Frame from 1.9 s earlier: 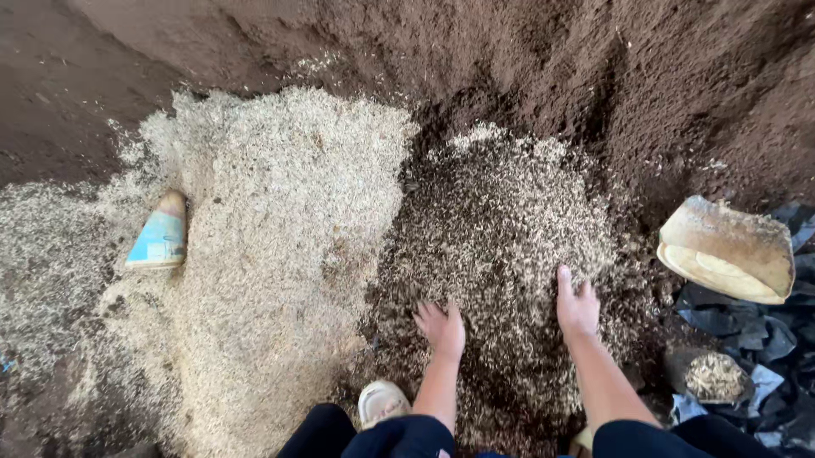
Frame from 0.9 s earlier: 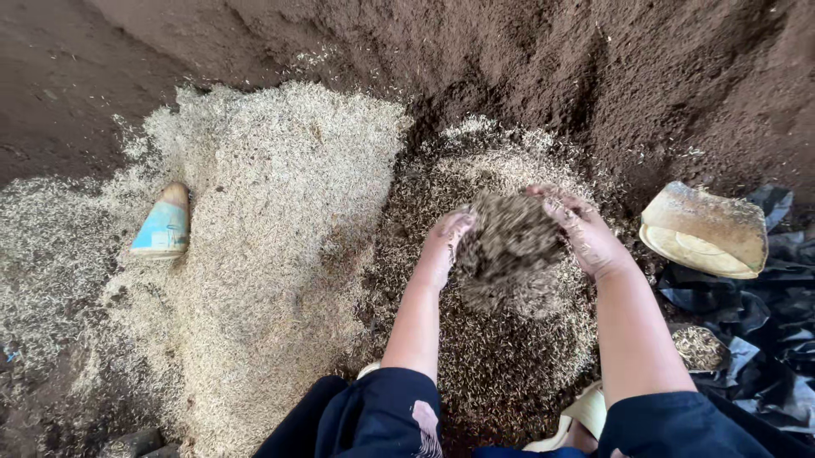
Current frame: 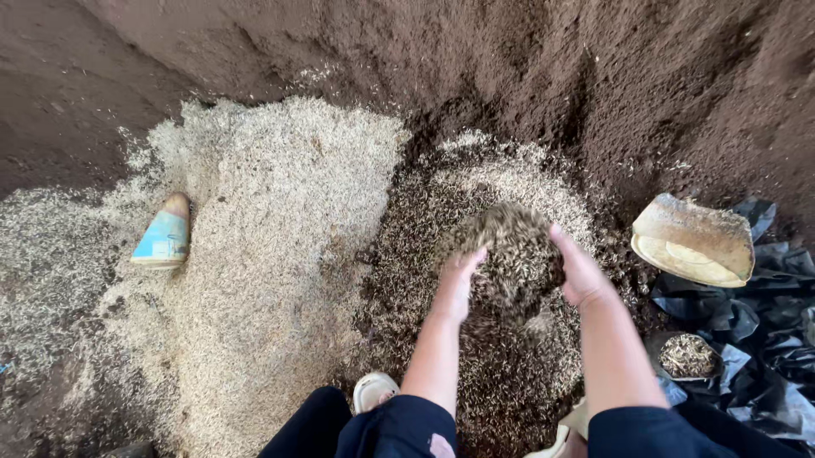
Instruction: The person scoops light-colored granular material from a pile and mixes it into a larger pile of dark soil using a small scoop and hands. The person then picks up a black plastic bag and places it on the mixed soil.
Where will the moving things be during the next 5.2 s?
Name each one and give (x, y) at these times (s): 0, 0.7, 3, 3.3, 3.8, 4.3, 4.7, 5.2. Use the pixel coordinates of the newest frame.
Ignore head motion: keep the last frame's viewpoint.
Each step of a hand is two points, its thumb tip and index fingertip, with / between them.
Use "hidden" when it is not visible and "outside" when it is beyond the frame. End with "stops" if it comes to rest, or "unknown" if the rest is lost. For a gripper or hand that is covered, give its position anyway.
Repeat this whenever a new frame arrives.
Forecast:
cream plastic scoop: (694, 240) (694, 240) (553, 134) (381, 197) (339, 211) (416, 188) (523, 215) (618, 181)
left hand: (484, 246)/(462, 248) (424, 241)/(413, 243) (352, 257)/(339, 246) (288, 260)/(248, 259) (296, 212)/(281, 212) (350, 204)/(342, 197) (423, 236)/(417, 232) (426, 247)/(412, 244)
right hand: (552, 224)/(567, 234) (550, 202)/(551, 214) (554, 139)/(597, 124) (385, 192)/(433, 164) (338, 210)/(374, 197) (427, 188)/(443, 199) (524, 217)/(565, 159) (628, 193)/(677, 195)

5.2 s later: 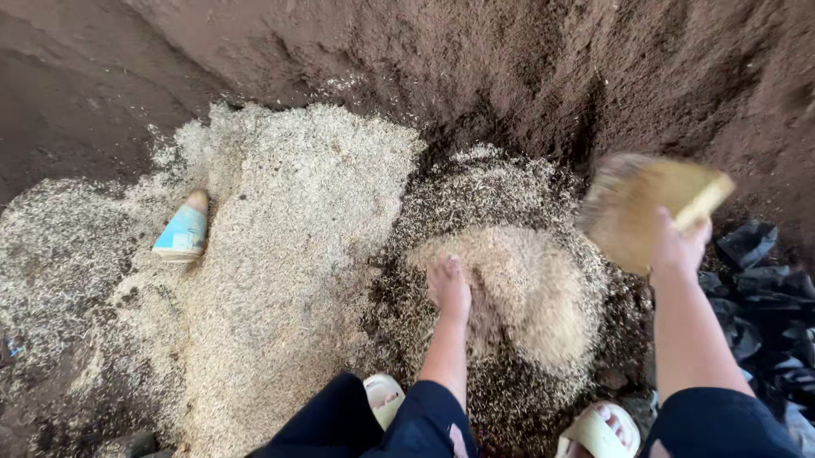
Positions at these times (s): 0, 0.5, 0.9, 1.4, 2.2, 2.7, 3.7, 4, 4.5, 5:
cream plastic scoop: (649, 210) (697, 254) stops
left hand: (453, 256)/(438, 252) (441, 286)/(424, 281) (468, 243)/(464, 254) (445, 283)/(427, 292) (462, 293)/(434, 309) (500, 313)/(469, 325) (496, 307)/(485, 325) (483, 286)/(475, 290) (511, 369)/(517, 377) (457, 264)/(447, 258)
right hand: (659, 223)/(707, 229) (606, 281)/(614, 291) (603, 232)/(591, 249) (596, 290)/(608, 300) (582, 287)/(595, 299) (573, 323)/(576, 334) (547, 320)/(545, 331) (585, 294)/(583, 303) (515, 362)/(524, 371) (602, 252)/(610, 256)

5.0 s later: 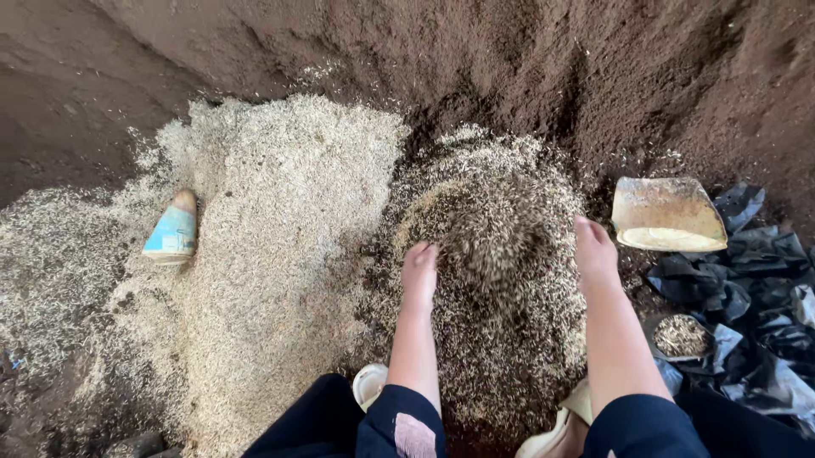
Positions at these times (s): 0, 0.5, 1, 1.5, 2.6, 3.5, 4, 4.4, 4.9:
left hand: (435, 249)/(425, 244) (425, 275)/(411, 283) (436, 265)/(437, 270) (429, 218)/(443, 222) (434, 224)/(442, 238) (441, 212)/(440, 220) (419, 199)/(401, 202) (435, 206)/(421, 219) (423, 173)/(426, 189)
right hand: (576, 222)/(586, 226) (568, 242)/(578, 261) (557, 237)/(555, 246) (556, 201)/(565, 211) (557, 178)/(538, 196) (535, 180)/(530, 196) (544, 161)/(553, 163) (516, 184)/(526, 202) (520, 142)/(526, 159)

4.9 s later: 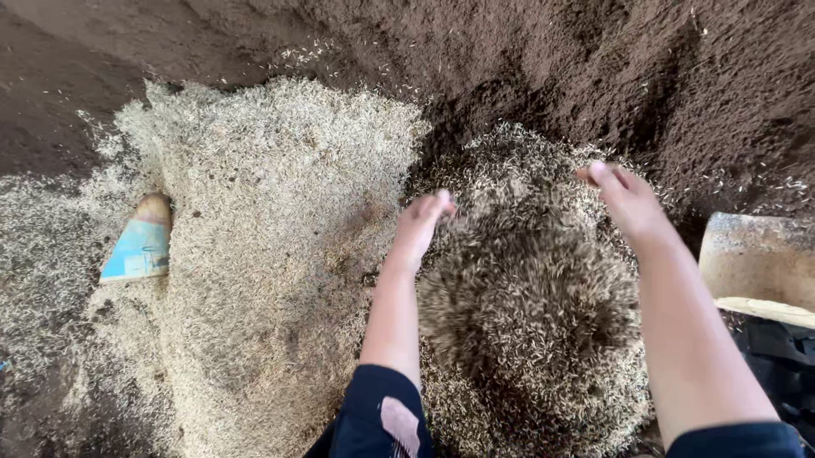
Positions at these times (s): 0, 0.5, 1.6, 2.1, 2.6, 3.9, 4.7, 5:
left hand: (448, 194)/(450, 203) (465, 196)/(449, 204) (478, 215)/(465, 217) (451, 200)/(424, 188) (472, 218)/(468, 213) (463, 263)/(451, 262) (445, 285)/(407, 278) (456, 279)/(429, 274)
right hand: (590, 166)/(591, 178) (534, 171)/(546, 179) (498, 203)/(519, 195) (503, 192)/(505, 164) (478, 234)/(486, 208) (624, 237)/(620, 231) (621, 258)/(648, 255) (598, 254)/(610, 260)

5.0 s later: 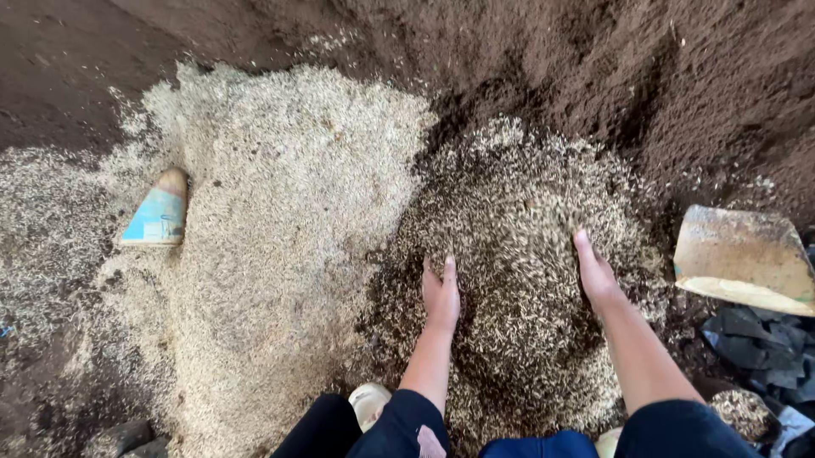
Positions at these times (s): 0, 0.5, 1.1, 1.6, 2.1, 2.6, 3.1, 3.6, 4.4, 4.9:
left hand: (450, 256)/(425, 257) (483, 219)/(488, 212) (452, 281)/(422, 283) (485, 266)/(477, 268) (508, 252)/(490, 215) (465, 329)/(432, 333) (490, 268)/(475, 257) (474, 345)/(435, 354) (483, 331)/(471, 350) (518, 347)/(518, 344)
right hand: (579, 232)/(590, 245) (619, 185)/(589, 191) (594, 267)/(620, 272) (586, 238)/(583, 236) (573, 239)/(582, 203) (593, 337)/(620, 351) (612, 272)/(614, 273) (568, 359)/(610, 359) (568, 368)/(591, 375) (535, 354)/(553, 342)

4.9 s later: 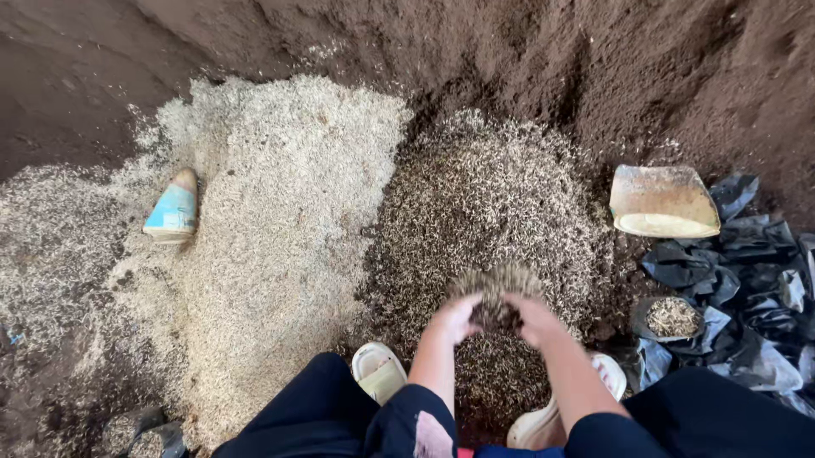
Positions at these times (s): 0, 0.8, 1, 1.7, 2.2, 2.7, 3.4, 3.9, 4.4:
black plastic planting bag with soil mix: (669, 318) (669, 318) (669, 318) (669, 318) (669, 318) (669, 318) (507, 233) (469, 236) (480, 236)
left hand: (488, 290)/(489, 294) (473, 242)/(459, 227) (468, 250)/(454, 234) (457, 247)/(446, 219) (472, 271)/(470, 269) (509, 255)/(505, 256) (465, 237)/(467, 230) (463, 223)/(449, 220) (466, 219)/(467, 215)
right hand: (500, 289)/(516, 285) (479, 228)/(494, 216) (484, 240)/(499, 216) (482, 214)/(483, 174) (560, 253)/(555, 248) (622, 297)/(644, 296) (519, 241)/(519, 235) (509, 262)/(505, 236) (499, 218)/(497, 207)

